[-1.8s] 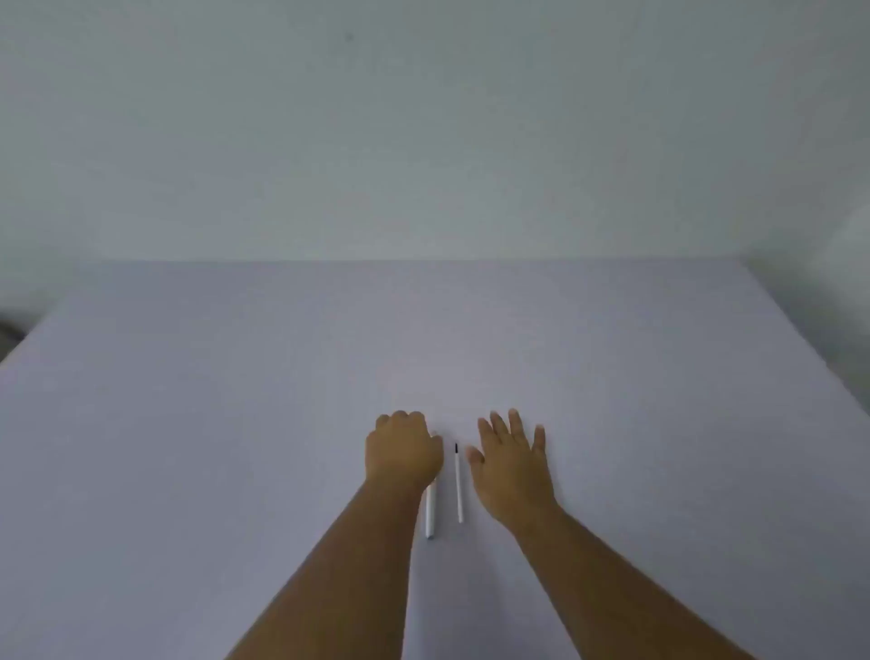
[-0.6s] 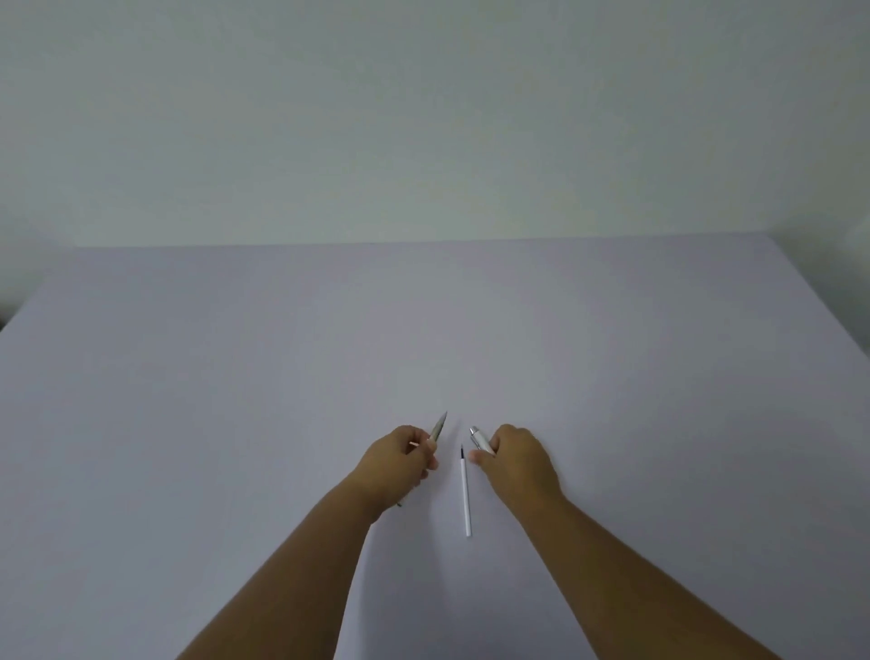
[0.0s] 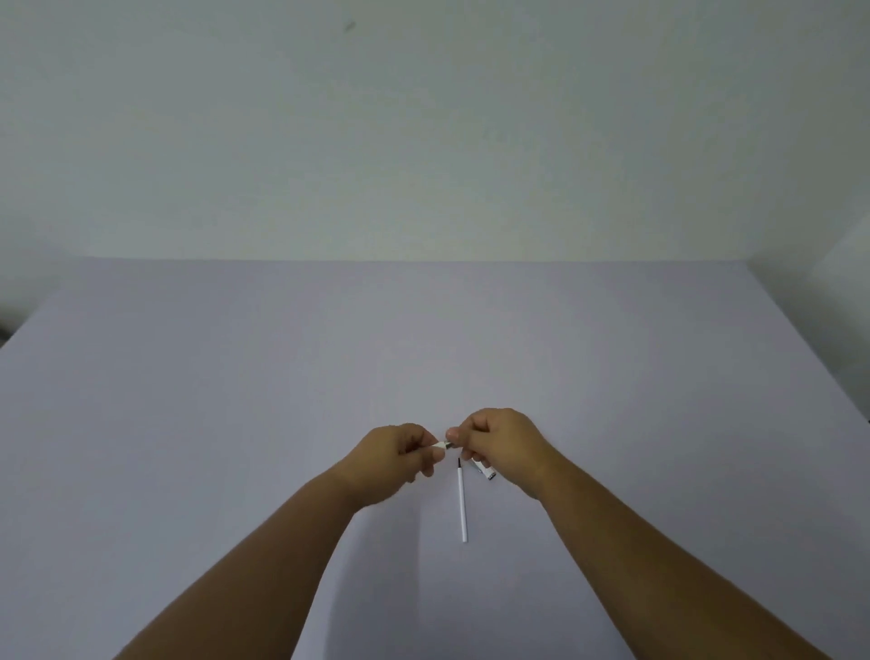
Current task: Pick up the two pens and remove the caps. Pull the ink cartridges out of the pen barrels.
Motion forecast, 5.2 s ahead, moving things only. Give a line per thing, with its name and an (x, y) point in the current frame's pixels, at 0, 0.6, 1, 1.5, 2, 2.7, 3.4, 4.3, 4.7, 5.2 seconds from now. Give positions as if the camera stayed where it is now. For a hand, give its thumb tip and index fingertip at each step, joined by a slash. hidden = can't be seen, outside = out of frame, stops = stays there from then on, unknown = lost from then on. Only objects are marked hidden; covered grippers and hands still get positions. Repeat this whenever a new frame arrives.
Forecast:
silver pen grip section: (453, 445) (451, 440) (453, 444) (465, 447) (462, 448) (475, 428) (488, 440) (502, 430) (509, 425) (509, 425)
clear ink cartridge with black tip: hidden hidden hidden hidden hidden (452, 437) (440, 422) (458, 426) (518, 437) (522, 454)
left hand: (441, 445)/(438, 460) (439, 434)/(430, 453) (442, 434)/(435, 453) (449, 437)/(441, 451) (446, 438)/(439, 452) (443, 430)/(441, 442) (428, 428)/(438, 431) (446, 428)/(455, 430) (438, 427)/(442, 429) (429, 441)/(433, 451)
right hand: (447, 429)/(451, 444) (442, 428)/(448, 434) (454, 430)/(457, 437) (458, 425)/(458, 438) (453, 430)/(455, 435) (472, 430)/(468, 423) (494, 444)/(492, 444) (469, 434)/(463, 427) (526, 418)/(534, 431) (521, 432)/(523, 444)

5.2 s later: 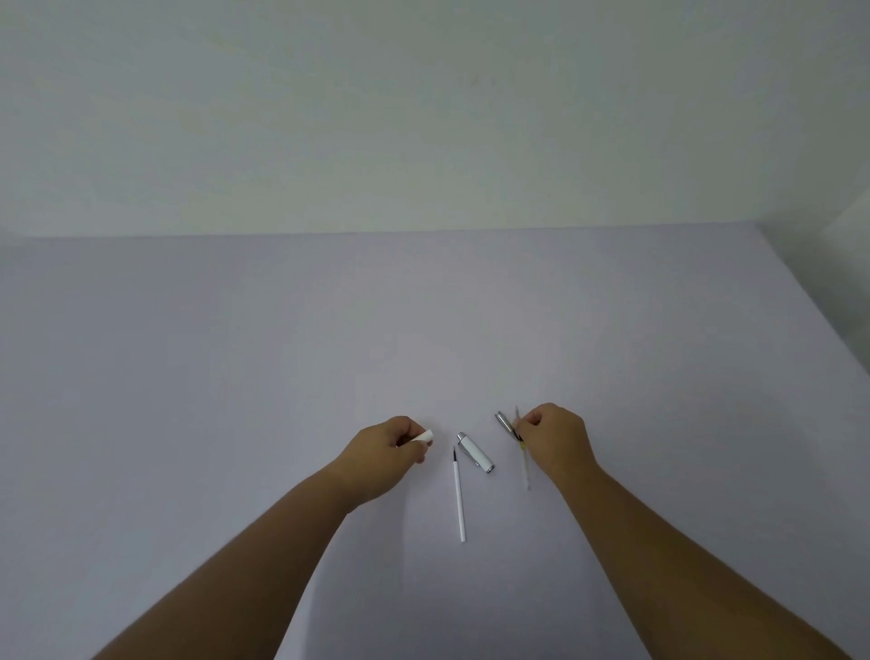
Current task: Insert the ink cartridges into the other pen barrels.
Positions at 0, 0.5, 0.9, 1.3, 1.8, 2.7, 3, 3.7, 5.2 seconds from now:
white pen barrel: (416, 441) (410, 438) (409, 456) (431, 455) (450, 450) (425, 436) (427, 429) (433, 433) (432, 436)
silver pen grip section: (506, 425) (506, 425) (506, 425) hidden hidden (498, 387) (490, 385) (464, 431) (471, 438)
white ink cartridge: (458, 495) (458, 495) (461, 478) (482, 415) (469, 441) (441, 420) (443, 416) hidden hidden
left hand: (419, 437)/(424, 447) (419, 433)/(412, 448) (420, 454)/(420, 457) (439, 455)/(442, 456) (462, 450)/(465, 452) (433, 436)/(444, 422) (433, 428)/(446, 415) (441, 434)/(447, 432) (439, 435)/(444, 430)
right hand: (520, 419)/(522, 432) (457, 463)/(467, 475) (462, 465)/(464, 477) (487, 411)/(479, 419) (477, 421)/(469, 430) (495, 387)/(499, 396) (484, 389)/(474, 386) (457, 408)/(463, 428) (464, 406)/(469, 431)

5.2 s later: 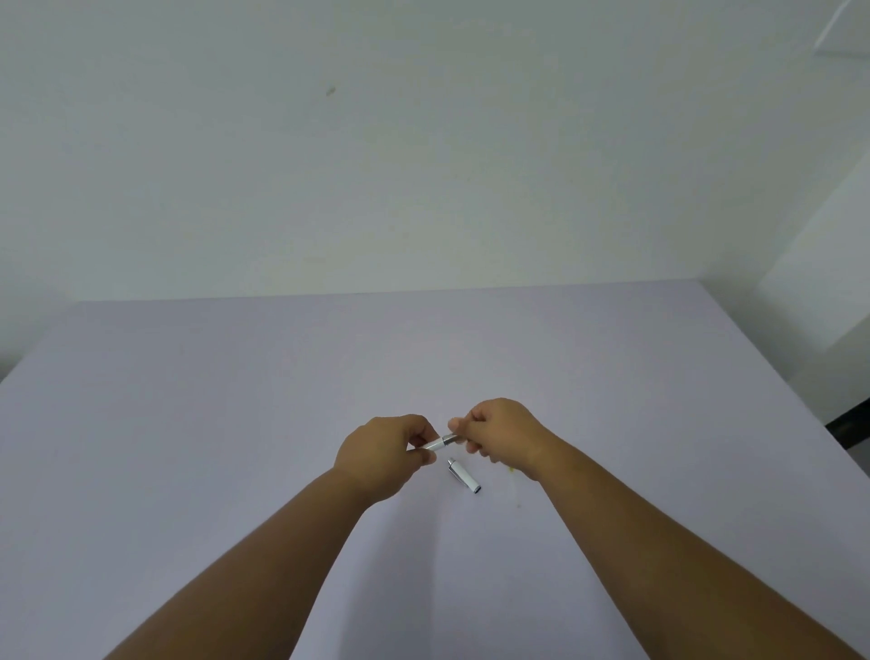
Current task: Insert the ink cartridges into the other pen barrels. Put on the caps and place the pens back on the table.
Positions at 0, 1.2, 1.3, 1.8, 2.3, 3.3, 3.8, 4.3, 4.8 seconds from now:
white pen barrel: (426, 448) (437, 456) (434, 457) (438, 461) (420, 481) (425, 493) (431, 491) (432, 489) (441, 494)
white pen cap: (465, 475) (465, 475) (465, 475) (465, 475) (465, 475) (456, 403) (441, 428) (429, 433) (439, 447)
silver pen grip section: (454, 437) (465, 448) (462, 447) (449, 440) (437, 434) (436, 444) hidden hidden hidden
clear ink cartridge with black tip: (513, 472) (513, 472) (513, 472) (513, 472) (513, 472) hidden hidden hidden (469, 474)
left hand: (431, 447)/(435, 443) (444, 456)/(445, 452) (440, 456)/(441, 451) (440, 457)/(444, 452) (428, 463)/(433, 467) (424, 484)/(444, 479) (430, 480)/(448, 476) (429, 479)/(440, 473) (435, 480)/(436, 472)
right hand: (450, 422)/(455, 442) (453, 430)/(463, 456) (449, 438)/(457, 451) (453, 450)/(460, 458) (474, 408)/(479, 420) (448, 392)/(452, 395) (429, 420)/(434, 423) (488, 427)/(492, 443) (475, 478)/(476, 484)

